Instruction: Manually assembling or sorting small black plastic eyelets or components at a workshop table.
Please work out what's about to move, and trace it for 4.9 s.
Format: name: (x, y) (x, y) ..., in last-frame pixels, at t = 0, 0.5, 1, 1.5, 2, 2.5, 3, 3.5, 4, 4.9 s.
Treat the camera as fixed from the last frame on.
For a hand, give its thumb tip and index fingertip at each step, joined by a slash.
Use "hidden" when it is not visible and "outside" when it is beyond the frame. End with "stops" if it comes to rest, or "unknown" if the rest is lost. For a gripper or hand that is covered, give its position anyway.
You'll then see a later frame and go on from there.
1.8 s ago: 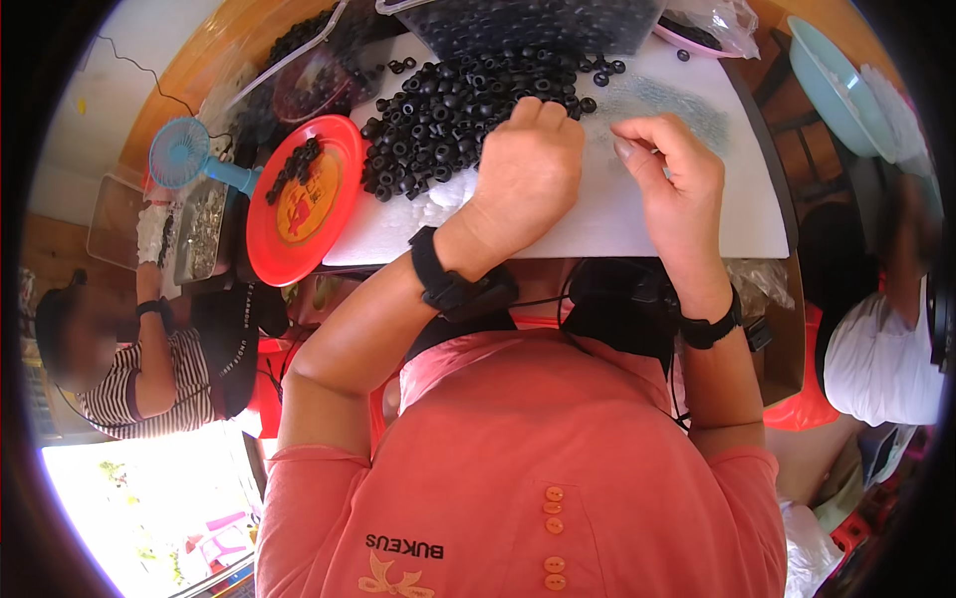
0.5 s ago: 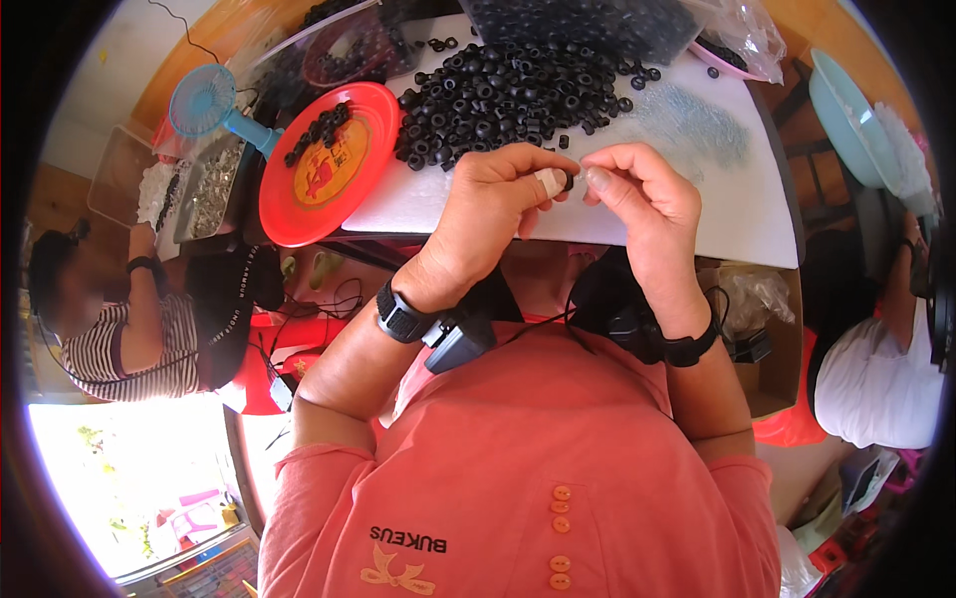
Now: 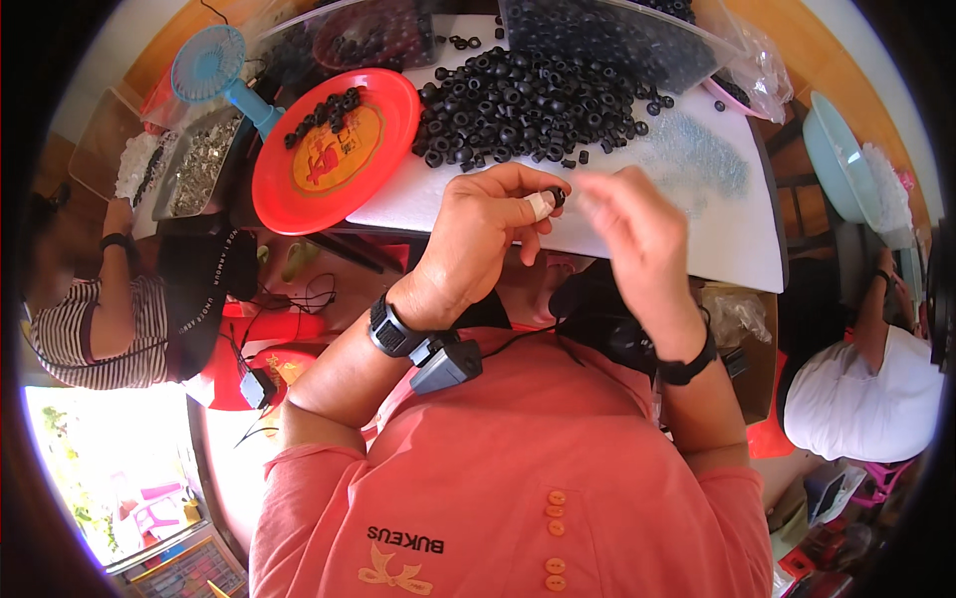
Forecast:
round black plastic bead shell: (556, 196) (556, 202) (559, 189) (569, 127) (565, 157) (567, 180) (566, 185) (564, 191) (562, 199) (559, 205)
small black plastic insert: (583, 157) (593, 164) (599, 166) (593, 166) (586, 167) (578, 167) (573, 174) (571, 177) (569, 190) (564, 200)
left hand: (544, 194)/(557, 188) (540, 200)/(558, 192) (542, 189)/(561, 182) (552, 123)/(570, 115) (553, 161)/(562, 146) (555, 181)/(569, 169) (550, 186)/(564, 176) (556, 192)/(562, 180) (552, 201)/(558, 193) (554, 205)/(558, 198)
right hand: (590, 203)/(584, 183) (602, 163)/(608, 161) (602, 170)/(605, 163) (551, 217)/(548, 205) (529, 249)/(534, 235) (586, 170)/(585, 162) (582, 173)/(575, 165) (579, 177)/(576, 169) (586, 196)/(578, 180) (570, 217)/(579, 212)

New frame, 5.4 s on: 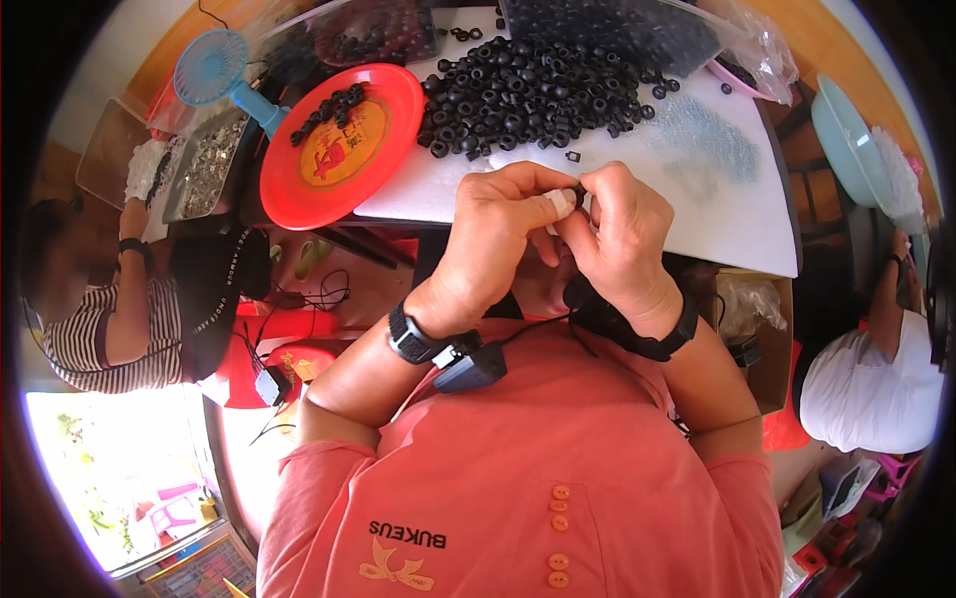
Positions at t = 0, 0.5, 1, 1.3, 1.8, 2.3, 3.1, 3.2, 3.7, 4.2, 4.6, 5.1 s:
round black plastic bead shell: (577, 194) (573, 222) (445, 138) (374, 101) stops
small black plastic insert: (574, 155) (574, 155) (574, 155) (574, 155) (574, 155) (568, 155) hidden hidden hidden (593, 161) stops
left hand: (564, 192)/(573, 191) (571, 213)/(571, 223) (431, 132)/(426, 101) (585, 191)/(611, 151) (535, 188)/(547, 172) (527, 162)/(544, 146) (552, 100)/(559, 82) (554, 107)/(564, 92) (528, 165)/(541, 151) (570, 146)/(582, 130) (568, 137)/(578, 129) (575, 157)/(590, 147)
right hand: (567, 205)/(592, 201) (550, 228)/(589, 223) (647, 165)/(639, 149) (639, 167)/(630, 140) (620, 171)/(623, 173) (588, 181)/(584, 173) (587, 174)/(591, 175) (581, 177)/(583, 177) (598, 187)/(597, 181) (630, 188)/(625, 176) stops

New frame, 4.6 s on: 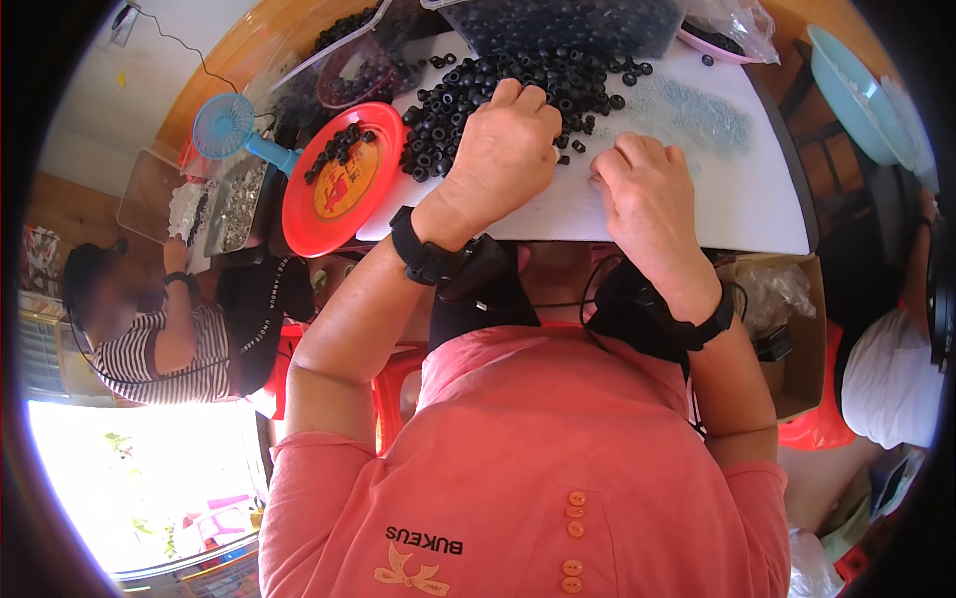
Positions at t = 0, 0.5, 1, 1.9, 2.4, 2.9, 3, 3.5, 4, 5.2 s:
round black plastic bead shell: hidden (550, 157) (556, 191) (566, 198) (527, 200) (510, 193) (513, 188) (510, 182) (537, 171) (544, 174)
small black plastic insert: (563, 160) (563, 160) (563, 160) (563, 160) (563, 160) (593, 176) (589, 180) (586, 179) (584, 177) (541, 155)
left hand: (541, 142)/(549, 132) (544, 160)/(554, 148) (539, 196)/(560, 176) (564, 210)/(567, 194) (518, 203)/(523, 193) (500, 194)/(514, 179) (502, 191)/(517, 178) (500, 184)/(511, 167) (526, 172)/(542, 158) (531, 177)/(544, 165)
right hand: (610, 179)/(606, 174) (608, 183)/(603, 176) (605, 182)/(606, 178) (578, 198)/(585, 192) (595, 180)/(595, 168) (617, 177)/(610, 173) (616, 179)/(610, 178) (598, 180)/(599, 174) (589, 184)/(591, 178) (552, 157)/(551, 144)

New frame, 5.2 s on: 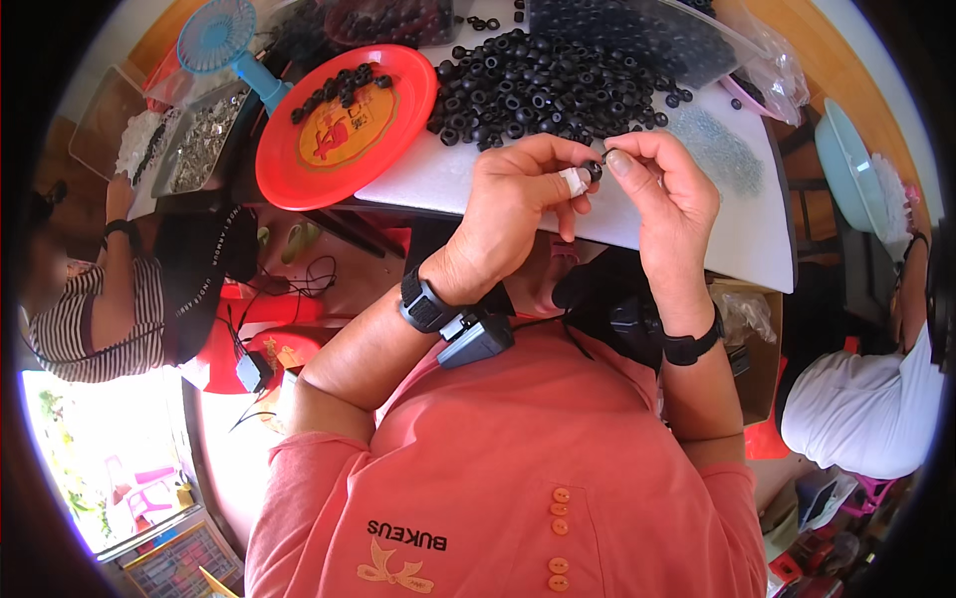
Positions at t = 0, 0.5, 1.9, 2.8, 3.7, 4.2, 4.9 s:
round black plastic bead shell: (592, 170) (587, 173) (587, 186) (602, 193) (600, 208) hidden hidden
small black plastic insert: (608, 154) (593, 159) (594, 179) hidden hidden hidden hidden
left hand: (580, 170)/(590, 161) (579, 166)/(587, 159) (584, 183)/(587, 178) (593, 193)/(600, 190) (575, 201)/(579, 184) (565, 219)/(591, 201) (591, 209)/(597, 198)
right hand: (613, 158)/(612, 144) (602, 156)/(601, 153) (607, 191)/(609, 183) (595, 204)/(617, 201) (593, 213)/(615, 202) (588, 212)/(608, 205) (609, 199)/(615, 196)

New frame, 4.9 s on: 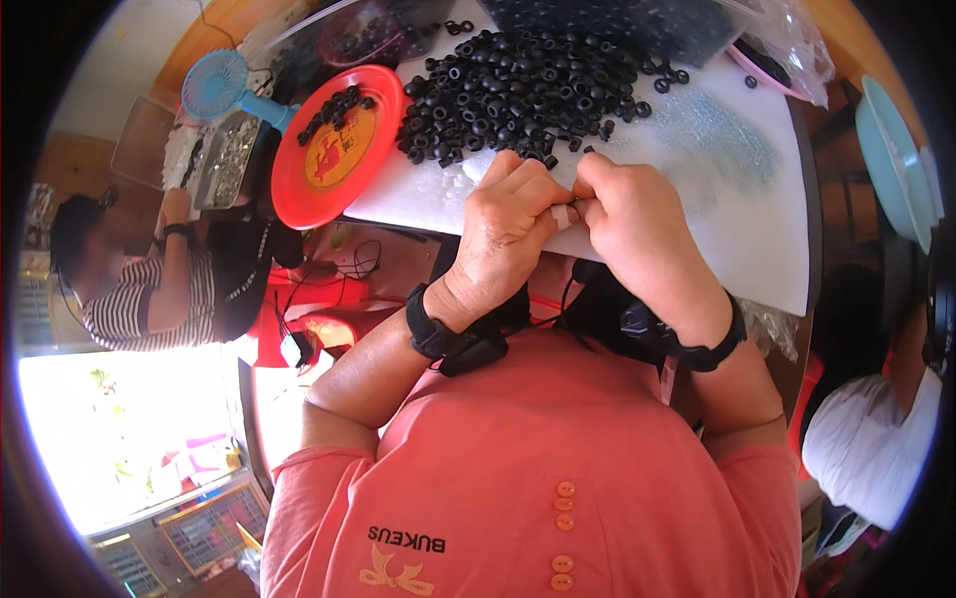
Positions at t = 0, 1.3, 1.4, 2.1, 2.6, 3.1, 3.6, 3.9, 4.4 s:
left hand: (561, 215)/(564, 204) (596, 230)/(592, 217) (601, 230)/(596, 217) (571, 185)/(573, 174) (563, 191)/(565, 183) (566, 206)/(559, 197) (565, 200)/(560, 193) (558, 210)/(558, 206) (561, 208)/(563, 197)
right hand: (582, 203)/(589, 200) (626, 216)/(622, 217) (628, 214)/(622, 216) (587, 188)/(590, 184) (592, 194)/(586, 190) (583, 203)/(585, 202) (588, 201)/(583, 198) (580, 203)/(585, 198) (577, 206)/(582, 198)

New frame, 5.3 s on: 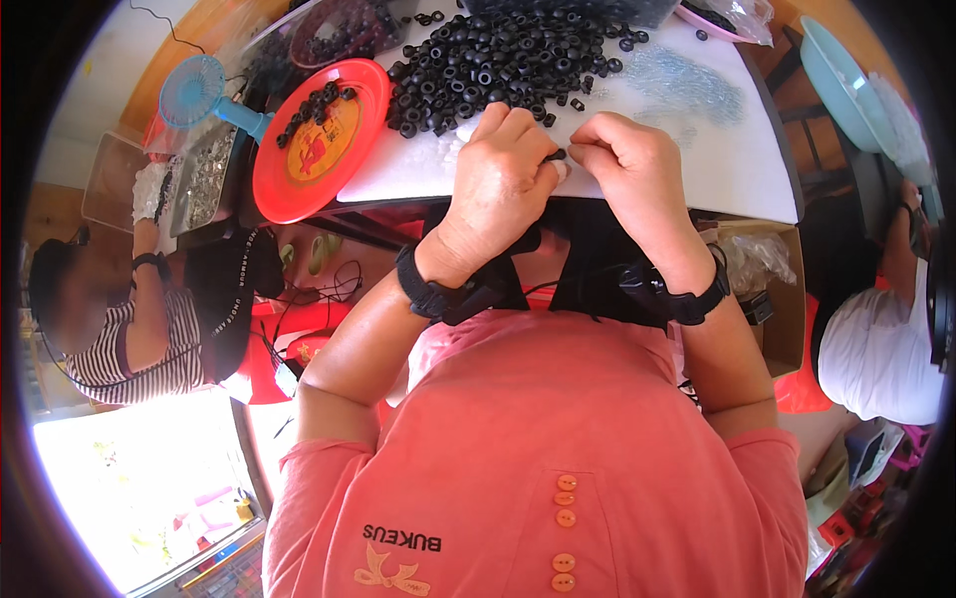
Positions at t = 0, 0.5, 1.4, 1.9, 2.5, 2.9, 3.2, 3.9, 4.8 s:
round black plastic bead shell: (556, 154) (528, 144) (491, 141) (506, 144) (507, 147) (527, 140) stops
small black plastic insert: hidden (559, 154) (555, 150) (549, 142) (541, 131) (534, 123) (523, 124) (518, 125) (524, 119)
left hand: (546, 168)/(553, 157) (519, 145)/(527, 130) (475, 140)/(501, 124) (490, 144)/(513, 128) (493, 149)/(509, 133) (516, 147)/(533, 129) (522, 146)/(536, 129) (514, 140)/(526, 128) (516, 143)/(528, 133)
right hand: (579, 148)/(580, 148) (578, 154)/(580, 150) (572, 155)/(559, 143) (566, 157)/(552, 146) (558, 158)/(559, 144) (550, 123)/(550, 109) (537, 124)/(537, 115) (529, 122)/(526, 115) (534, 111)/(538, 110)

